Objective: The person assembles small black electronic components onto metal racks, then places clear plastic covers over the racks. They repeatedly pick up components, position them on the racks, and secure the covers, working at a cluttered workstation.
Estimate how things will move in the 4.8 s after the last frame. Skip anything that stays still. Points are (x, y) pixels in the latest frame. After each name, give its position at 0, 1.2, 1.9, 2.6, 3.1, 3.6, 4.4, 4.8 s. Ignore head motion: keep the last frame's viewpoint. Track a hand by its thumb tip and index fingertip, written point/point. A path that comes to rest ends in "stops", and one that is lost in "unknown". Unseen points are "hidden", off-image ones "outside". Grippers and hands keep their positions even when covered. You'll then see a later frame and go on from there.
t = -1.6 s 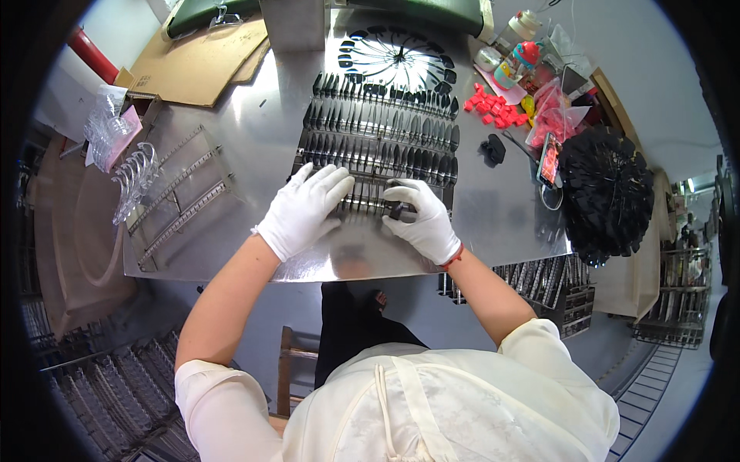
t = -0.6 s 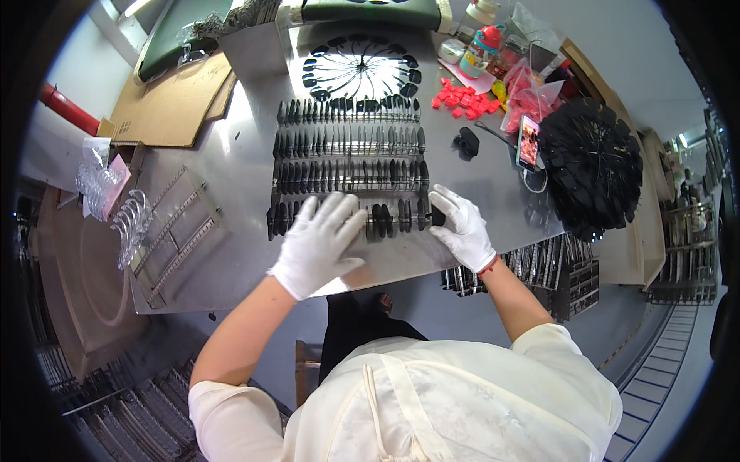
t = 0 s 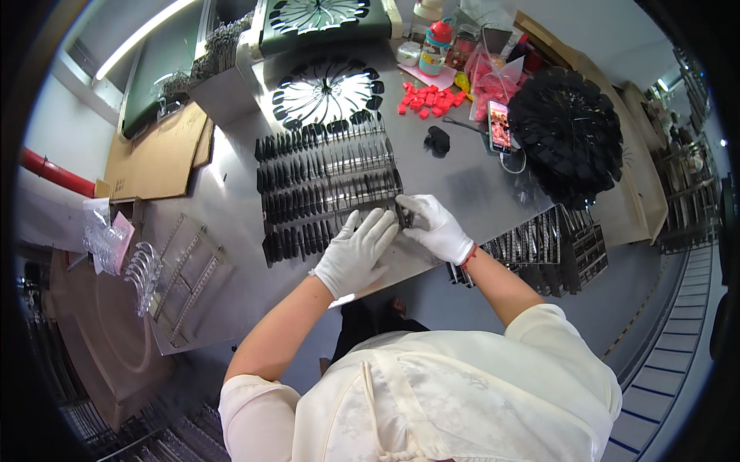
thin metal wire rod: hidden hidden hidden hidden hidden hidden (98, 202) (219, 265)
black lens piece: (406, 216) (432, 141) hidden hidden hidden hidden hidden hidden
left hand: (384, 265)/(386, 221) (400, 262)/(410, 221) (410, 264)/(419, 228) (367, 252)/(375, 205) (223, 200)/(222, 180) (205, 103)/(199, 106) (86, 198)/(87, 194) (183, 256)/(192, 254)
right hand: (408, 232)/(402, 197) (443, 159)/(424, 130) (435, 160)/(429, 140) (417, 154)/(419, 130) (400, 242)/(399, 208) (401, 249)/(418, 204) (409, 228)/(416, 222) (412, 229)/(421, 223)

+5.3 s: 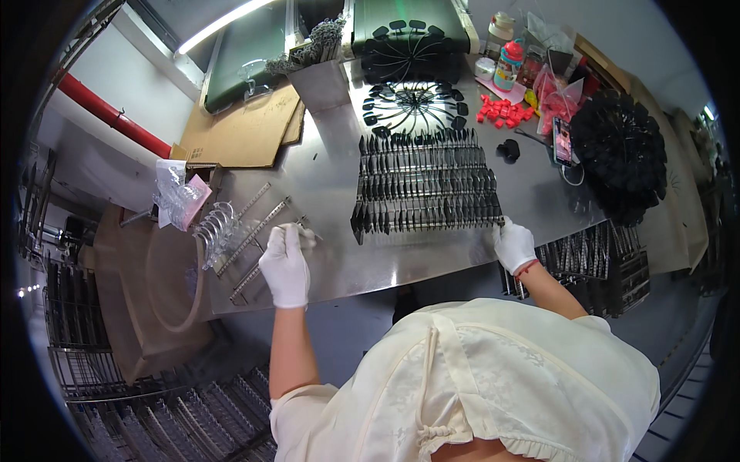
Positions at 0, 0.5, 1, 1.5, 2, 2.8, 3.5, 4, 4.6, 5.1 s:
metal rack loaded with black lenses: (425, 185) (427, 186) (435, 184) (442, 181) (429, 179) (421, 189) (416, 203) (414, 199) (450, 160) (443, 167)
thin metal wire rod: (314, 237) (290, 246) (300, 229) (320, 229) (318, 216) hidden hidden hidden hidden hidden
small red clip: hidden hidden hidden hidden hidden hidden hidden (495, 121) (480, 197) (464, 178)
left hand: (293, 227)/(303, 231) (263, 236)/(274, 236) (259, 210)/(271, 215) (285, 222)/(297, 226) (340, 207)/(349, 222) (339, 228)/(344, 226) (356, 252)/(360, 243) (364, 232)/(361, 217) (419, 230)/(418, 236) (434, 241)/(431, 254)
right hand: (495, 226)/(501, 225) (496, 228)/(503, 228) (506, 223)/(510, 223) (516, 208)/(518, 213) (500, 213)/(503, 211) (488, 229)/(496, 228) (506, 145)/(508, 146) (490, 131)/(496, 130) (474, 197)/(474, 186) (455, 187)/(473, 166)

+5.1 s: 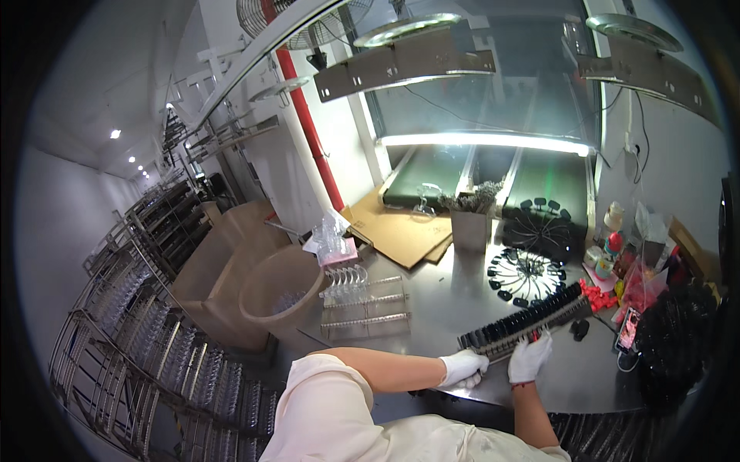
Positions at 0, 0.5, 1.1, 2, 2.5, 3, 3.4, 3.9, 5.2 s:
metal rack loaded with black lenses: (523, 323) (460, 265) (314, 191) (309, 101) (295, 112) (295, 112) (295, 112) hidden hidden
empty metal rack: (405, 67) (405, 67) (405, 67) (405, 67) (449, 58) (566, 212) (510, 356) (513, 364) (513, 364)
small red clip: (533, 336) (452, 254) (277, 170) hidden hidden hidden hidden hidden hidden
left hand: (486, 366)/(479, 375) (402, 322)/(435, 344) (299, 280)/(329, 284) (298, 292)/(317, 292) (326, 283)/(342, 279) (416, 340)/(439, 342) (366, 276)/(376, 262) (349, 289)/(350, 273) (350, 271)/(352, 267)
right hand: (524, 340)/(544, 329) (472, 362)/(498, 319) (310, 196)/(317, 171) (293, 111)/(305, 84) (490, 67)/(465, 16) (620, 161)/(643, 118) (561, 350)/(559, 356) (521, 303)/(532, 303) (365, 255)/(359, 262)

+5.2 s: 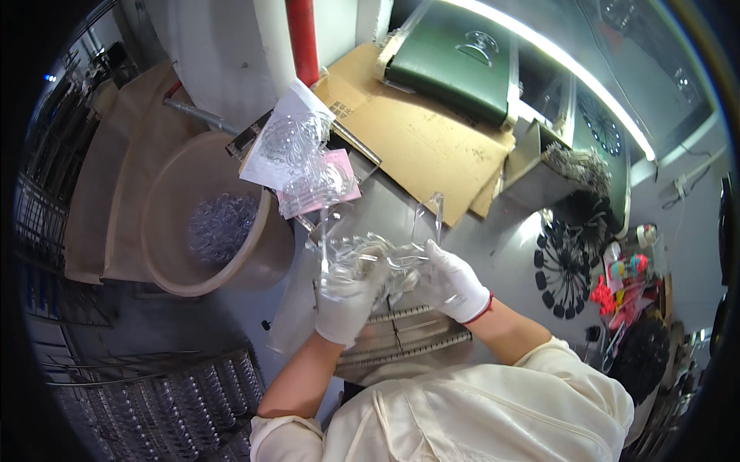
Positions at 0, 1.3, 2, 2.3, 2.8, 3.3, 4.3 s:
bunch of clear plastic frames: (376, 260) (355, 267) (362, 271) (387, 259) (362, 266) (387, 256) (380, 254)
single clear plastic frame: hidden (175, 189) (298, 107) hidden hidden hidden hidden
left hand: (382, 268)/(376, 248) (174, 185)/(202, 174) (302, 111)/(298, 109) (382, 266)/(385, 251) (337, 259)/(339, 265) (394, 282)/(393, 286) (419, 206)/(405, 178)
right hand: (427, 244)/(406, 253) (423, 251)/(422, 257) (439, 249)/(421, 262) (452, 251)/(421, 280) (434, 245)/(430, 254) (425, 237)/(407, 268) (419, 245)/(419, 249)

